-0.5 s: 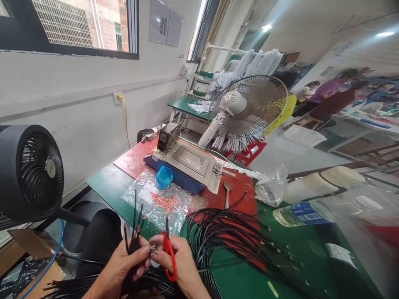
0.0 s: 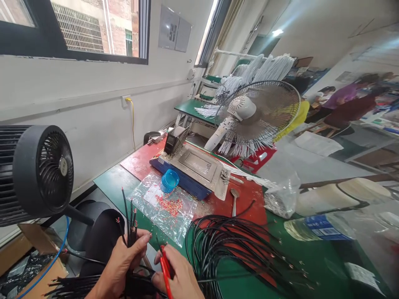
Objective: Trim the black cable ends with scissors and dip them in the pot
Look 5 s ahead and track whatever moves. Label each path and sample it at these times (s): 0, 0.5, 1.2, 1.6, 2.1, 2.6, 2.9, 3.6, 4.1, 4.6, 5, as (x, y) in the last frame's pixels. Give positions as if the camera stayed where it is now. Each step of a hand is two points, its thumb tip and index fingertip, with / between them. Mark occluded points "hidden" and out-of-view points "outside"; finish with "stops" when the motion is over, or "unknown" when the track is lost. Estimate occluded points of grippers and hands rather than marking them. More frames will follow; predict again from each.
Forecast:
red-handled scissors: (165, 267) (163, 266) (171, 246) (168, 249) (167, 249) (164, 252) (168, 251) (168, 251) (168, 252) stops
bunch of black cables: (130, 241) (132, 241) (135, 243) stops
single black cable: (146, 259) (146, 260) (155, 247) (154, 248) (153, 248) (153, 250) (154, 248) stops
left hand: (148, 234)/(149, 239) (151, 237)/(150, 240) (154, 246)/(155, 246) (154, 244)/(155, 251) (152, 243)/(152, 259) (153, 246)/(152, 259) (151, 244)/(151, 255) (153, 245)/(153, 255) (152, 244)/(152, 254) (149, 243)/(150, 255) (150, 242)/(150, 257)
right hand: (152, 271)/(158, 265) (154, 264)/(165, 275) (162, 235)/(160, 253) (158, 240)/(159, 256) (160, 236)/(156, 258) (158, 239)/(155, 257) (158, 239)/(158, 260) (158, 238)/(158, 256) (158, 240)/(157, 259) stops

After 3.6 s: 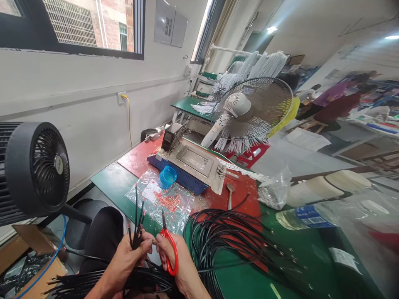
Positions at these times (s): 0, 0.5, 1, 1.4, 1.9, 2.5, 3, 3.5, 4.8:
red-handled scissors: (168, 244) (167, 246) (166, 249) (168, 248) (166, 248) (171, 243) (168, 246) (166, 254) (169, 244)
left hand: (153, 240)/(153, 249) (151, 239)/(152, 248) (149, 237)/(149, 249) (149, 237)/(149, 251) (150, 239)/(151, 248) (150, 236)/(149, 250) (151, 237)/(151, 253) (147, 233)/(148, 250) (151, 239)/(152, 251)
right hand: (158, 233)/(157, 250) (158, 235)/(156, 253) (156, 237)/(155, 255) (157, 237)/(156, 254) (157, 236)/(154, 255) (156, 236)/(154, 241) (155, 240)/(154, 246) (166, 250)/(163, 242) (160, 234)/(158, 248)

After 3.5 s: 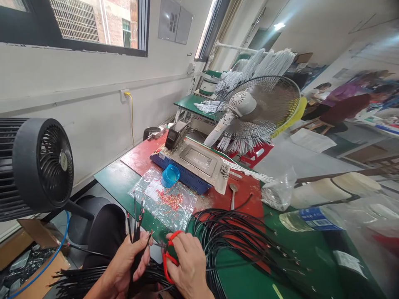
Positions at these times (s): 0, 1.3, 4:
red-handled scissors: (169, 252) (172, 242) (169, 203)
bunch of black cables: (136, 239) (140, 242) (114, 227)
single black cable: (150, 240) (157, 241) (152, 227)
left hand: (150, 231)/(151, 248) (155, 237)/(155, 249) (123, 225)/(124, 222)
right hand: (169, 248)/(166, 240) (163, 232)/(161, 246) (162, 197)/(160, 200)

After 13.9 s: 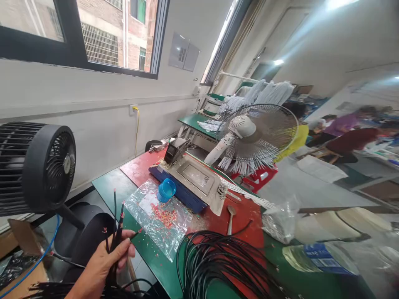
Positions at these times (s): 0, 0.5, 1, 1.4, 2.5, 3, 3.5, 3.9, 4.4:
red-handled scissors: hidden (161, 262) (167, 250) (154, 276) (162, 256) (158, 260) (155, 262) (154, 264) (156, 265)
bunch of black cables: (116, 243) (124, 255) (122, 247) (123, 243) (130, 247) stops
single black cable: (133, 236) (141, 258) (143, 245) (143, 241) (147, 251) stops
left hand: (130, 238)/(134, 234) (138, 259)/(140, 256) (140, 243)/(140, 251) (140, 238)/(140, 241) (144, 251)/(147, 250) (145, 246)/(141, 266) (144, 249)/(138, 270) (143, 246)/(139, 264) (143, 248)/(145, 258)

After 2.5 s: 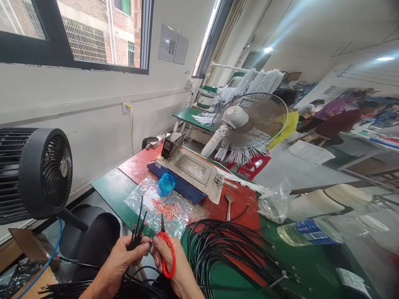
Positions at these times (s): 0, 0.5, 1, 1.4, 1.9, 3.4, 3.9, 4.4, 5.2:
red-handled scissors: (166, 247) (163, 251) (159, 253) (159, 255) (161, 256) (166, 249) (146, 262) (141, 256) (165, 240)
bunch of black cables: (135, 242) (137, 240) (137, 242) (135, 241) (135, 242) (138, 244) (137, 246) (133, 246) (118, 248)
single black cable: (151, 243) (150, 244) (148, 245) (148, 244) (149, 243) (149, 244) (144, 233) (142, 231) (160, 253)
left hand: (148, 244)/(151, 243) (149, 239)/(146, 258) (148, 242)/(144, 262) (147, 239)/(145, 256) (147, 241)/(149, 250) (150, 247)/(152, 246) (146, 239)/(146, 242) (143, 235)/(142, 242) (127, 227)/(132, 228)
right hand: (154, 235)/(152, 257) (154, 237)/(150, 260) (154, 235)/(148, 259) (149, 242)/(143, 261) (151, 240)/(148, 264) (150, 244)/(154, 253) (147, 265)/(141, 252) (141, 259)/(140, 256) (161, 234)/(157, 232)

